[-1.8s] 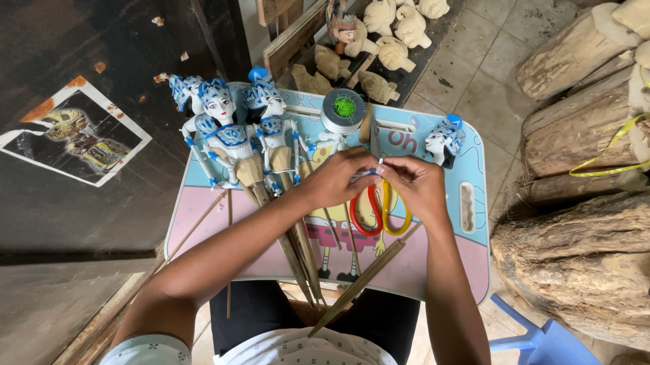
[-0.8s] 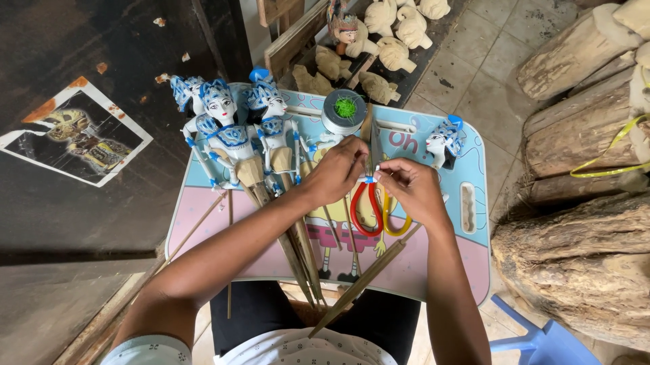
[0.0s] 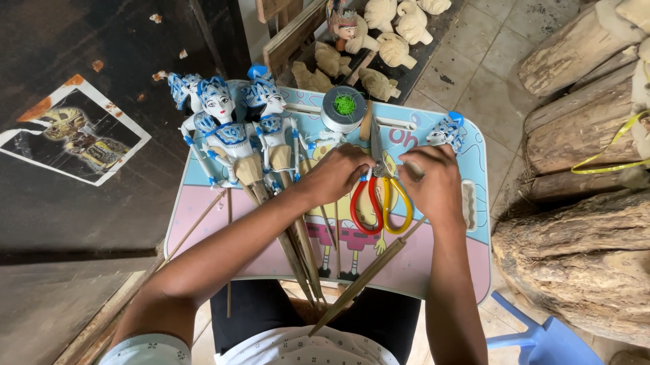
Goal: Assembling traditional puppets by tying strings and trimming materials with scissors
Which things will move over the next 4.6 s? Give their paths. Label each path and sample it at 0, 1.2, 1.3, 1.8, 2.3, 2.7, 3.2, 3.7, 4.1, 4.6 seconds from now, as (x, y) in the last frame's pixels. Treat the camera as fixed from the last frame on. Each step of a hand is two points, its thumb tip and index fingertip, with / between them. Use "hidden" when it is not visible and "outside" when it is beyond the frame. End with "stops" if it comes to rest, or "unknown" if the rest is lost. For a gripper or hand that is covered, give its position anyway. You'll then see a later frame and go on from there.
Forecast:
thin white string: hidden (385, 152) (385, 153) (390, 152) hidden hidden hidden (387, 161) (387, 161) (373, 162)
left hand: (365, 169)/(369, 173) (360, 154)/(368, 154) (363, 151)/(373, 149) (364, 182)/(357, 170) (356, 182)/(358, 173) (365, 174)/(367, 163) (365, 166)/(371, 164) (359, 152)/(366, 149) (364, 160)/(369, 149) (361, 159)/(366, 151)
right hand: (402, 167)/(401, 158) (417, 147)/(410, 145) (408, 152)/(394, 147) (400, 151)/(397, 151) (403, 154)/(397, 152) (391, 158)/(386, 155) (378, 165)/(381, 162) (378, 165)/(380, 162) (380, 169)/(385, 159) (373, 166)/(370, 159)

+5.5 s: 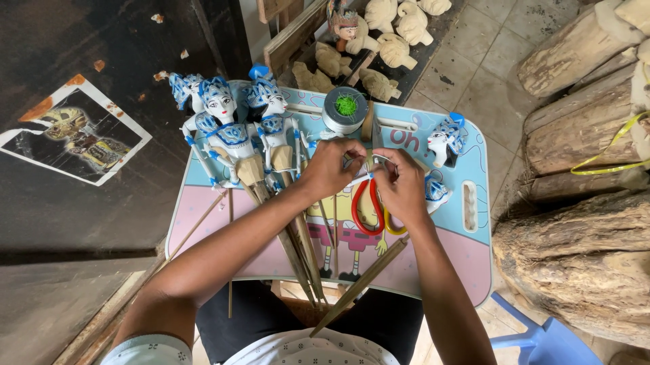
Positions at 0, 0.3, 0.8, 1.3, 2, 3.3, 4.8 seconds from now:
left hand: (360, 163)/(367, 158) (360, 160)/(368, 158) (360, 160)/(367, 158) (361, 160)/(366, 154) (362, 171)/(361, 166) (357, 159)/(358, 160) (372, 153)/(370, 164)
right hand: (377, 165)/(374, 156) (386, 155)/(374, 148) (378, 161)/(375, 157) (370, 166)/(364, 158) (373, 163)/(371, 162) (403, 149)/(398, 157) (372, 154)/(374, 154)

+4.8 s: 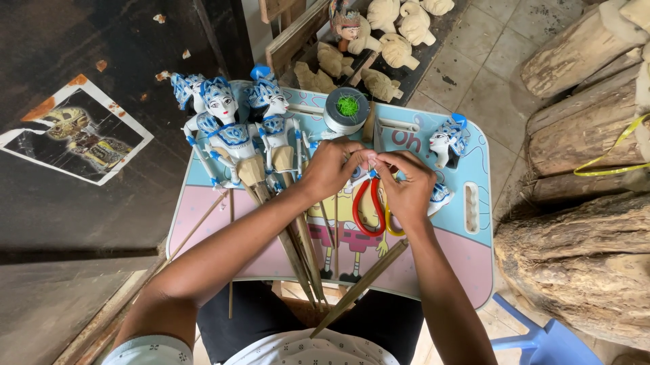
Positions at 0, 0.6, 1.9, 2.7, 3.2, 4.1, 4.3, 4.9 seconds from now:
left hand: (373, 154)/(370, 165) (378, 159)/(380, 150) (374, 154)/(377, 149) (374, 160)/(381, 155) (370, 153)/(367, 157) (364, 150)/(361, 156) (366, 150)/(357, 160) (364, 145)/(362, 146)

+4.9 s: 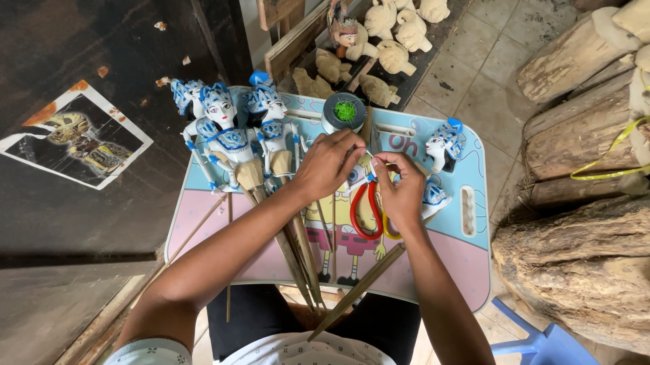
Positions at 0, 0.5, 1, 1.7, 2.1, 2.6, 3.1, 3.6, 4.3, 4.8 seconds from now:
left hand: (362, 149)/(361, 150) (365, 156)/(368, 158) (365, 156)/(362, 164) (369, 156)/(374, 152) (367, 161)/(365, 159) (364, 162)/(364, 161) (364, 161)/(366, 158) (364, 159)/(366, 156) (366, 159)/(367, 158) (365, 164)/(367, 160)

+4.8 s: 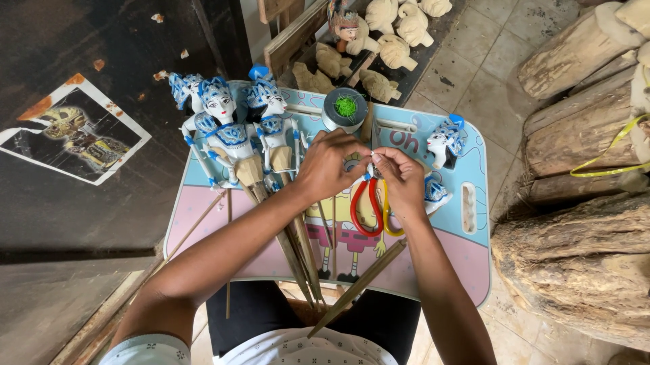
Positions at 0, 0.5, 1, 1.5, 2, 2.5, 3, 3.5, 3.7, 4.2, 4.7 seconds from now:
small white and blue puppet arm: (368, 175) (367, 176) (366, 176) (367, 176) (367, 175) (366, 176) (366, 175) (367, 174) (367, 173) (374, 163) (370, 167)
left hand: (366, 160)/(368, 156) (365, 156)/(368, 154) (366, 160)/(360, 157) (364, 156)/(361, 153) (364, 155)/(370, 160) (362, 154)/(359, 156) (360, 154)/(360, 155) (360, 158)/(359, 159) (359, 159)/(357, 161) (358, 155)/(362, 151) (353, 142)/(360, 143)
right hand: (375, 155)/(371, 153) (374, 157)/(372, 153) (370, 157)/(369, 153) (373, 157)/(371, 154) (375, 156)/(378, 150) (377, 156)/(379, 147) (385, 178)/(373, 157) (378, 166)/(378, 164) (378, 164)/(381, 164) (407, 150)/(399, 147) (408, 148)/(403, 146)

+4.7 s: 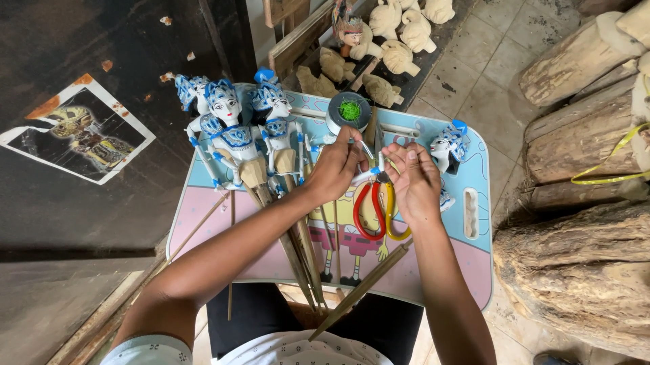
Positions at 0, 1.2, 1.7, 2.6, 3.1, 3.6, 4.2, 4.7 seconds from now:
small white and blue puppet arm: (374, 170) (379, 161) (381, 166) (370, 178) (374, 174) (361, 173) (342, 171) (336, 184)
left hand: (357, 146)/(364, 146) (375, 157)/(377, 159) (373, 172)/(374, 170) (372, 184)/(372, 182) (372, 175)/(375, 173) (375, 161)/(382, 167) (345, 124)/(355, 121) (338, 118)/(344, 110)
right hand: (412, 152)/(406, 150) (388, 166)/(391, 164) (390, 165)/(387, 164) (424, 147)/(408, 157) (420, 153)/(414, 169) (413, 154)/(413, 166) (325, 220)/(329, 218) (339, 207)/(330, 196)

